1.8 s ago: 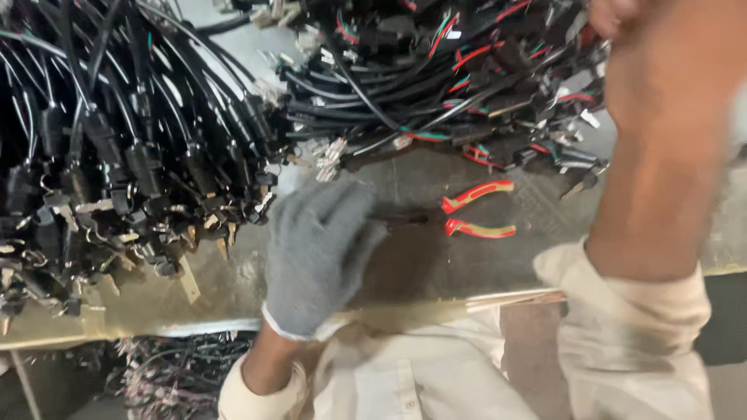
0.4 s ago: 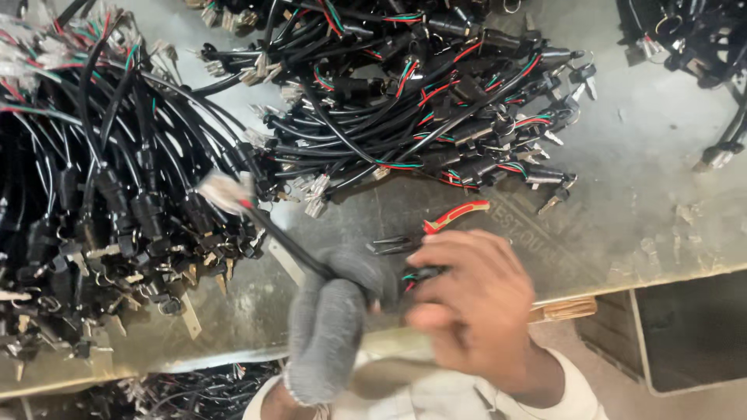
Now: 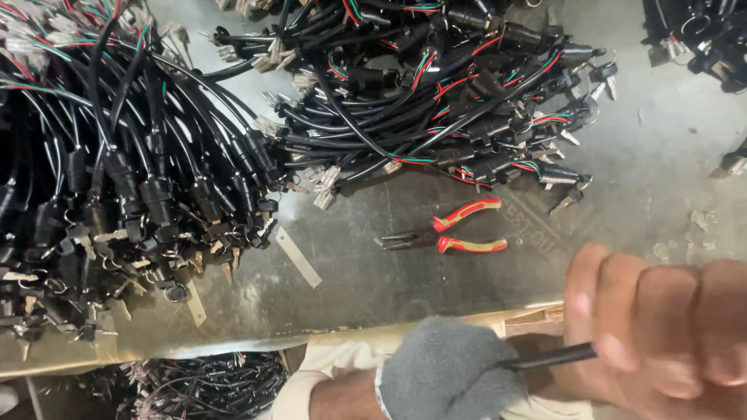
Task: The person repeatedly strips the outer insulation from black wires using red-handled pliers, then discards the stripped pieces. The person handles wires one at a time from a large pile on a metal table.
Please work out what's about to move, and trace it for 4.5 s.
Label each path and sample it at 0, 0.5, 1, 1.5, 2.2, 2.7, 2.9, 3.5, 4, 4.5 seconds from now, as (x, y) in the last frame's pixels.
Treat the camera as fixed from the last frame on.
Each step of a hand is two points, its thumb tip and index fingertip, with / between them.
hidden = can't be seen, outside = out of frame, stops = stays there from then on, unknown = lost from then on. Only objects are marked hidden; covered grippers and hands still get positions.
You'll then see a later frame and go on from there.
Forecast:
red-handled pliers: (444, 233) (444, 233) (444, 233) (444, 233) (444, 233) (444, 233) (444, 233) (497, 241) (434, 264) (428, 267)
black ignition switch cable: (549, 358) (371, 193) (308, 291) (314, 265) (322, 253) (350, 213) (376, 181) (457, 203) (443, 211) (452, 208)
left hand: (499, 368)/(503, 337) (389, 265)/(396, 241) (411, 290)/(398, 266) (424, 281)/(385, 240) (427, 304)/(427, 251) (408, 292)/(412, 277) (400, 278)/(405, 231) (399, 286)/(415, 265) (374, 285)/(375, 235) (386, 296)/(387, 231)
right hand: (741, 362)/(702, 372) (404, 267)/(400, 225) (429, 280)/(432, 235) (447, 282)/(430, 242) (417, 289)/(404, 277) (406, 301)/(391, 280) (423, 284)/(428, 248) (483, 260)/(465, 231) (426, 257)/(422, 231) (416, 265)/(426, 241)

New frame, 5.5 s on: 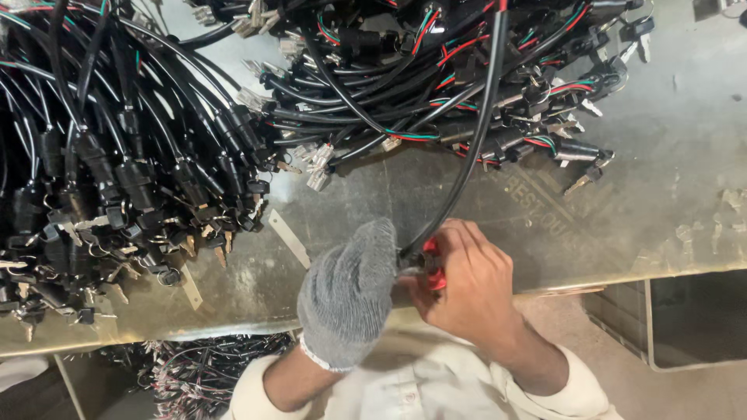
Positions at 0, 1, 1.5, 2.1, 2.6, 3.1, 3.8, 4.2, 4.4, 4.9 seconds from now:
red-handled pliers: (430, 264) (422, 240) (443, 209) stops
black ignition switch cable: (465, 175) (357, 265) (104, 117) stops
black ignition switch cable: (369, 120) (369, 120) (414, 84) (467, 218) (372, 284) (365, 275) (519, 349) (402, 183) (303, 246) (310, 242)
left hand: (372, 272)/(372, 225) (374, 273)/(350, 219) (352, 231)/(311, 181) (386, 234)/(398, 222) (357, 298)/(365, 213) (372, 277)/(378, 272) (483, 362)/(488, 342) (379, 267)/(405, 247) (403, 259)/(400, 229) (417, 268)/(380, 192)
right hand: (421, 272)/(437, 248) (408, 250)/(430, 220) (434, 100)/(449, 96) (473, 255)/(430, 279) (392, 307)/(402, 303) (400, 304)/(403, 281) (722, 343)/(690, 370) (471, 208)/(452, 195) (430, 257)/(416, 240) (450, 261)/(425, 227)

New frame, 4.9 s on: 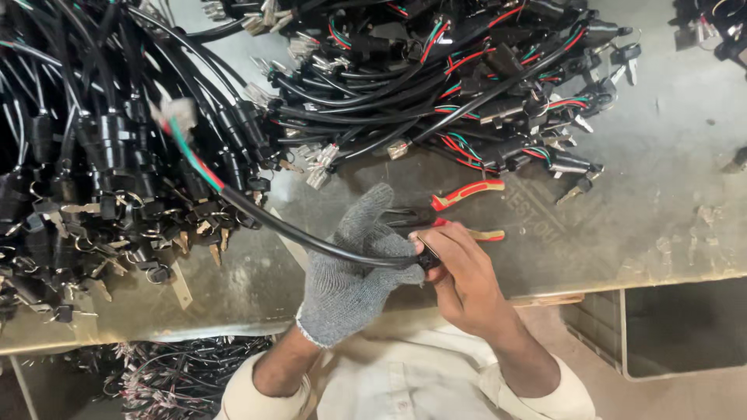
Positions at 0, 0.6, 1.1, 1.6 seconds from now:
black ignition switch cable: (309, 241) (347, 200) (342, 218) (346, 158)
left hand: (413, 272)/(379, 196) (420, 290)/(428, 249) (415, 290)/(418, 283) (358, 244)/(371, 226)
right hand: (443, 267)/(421, 232) (428, 277)/(429, 262) (421, 299)/(406, 258) (416, 251)/(444, 199)

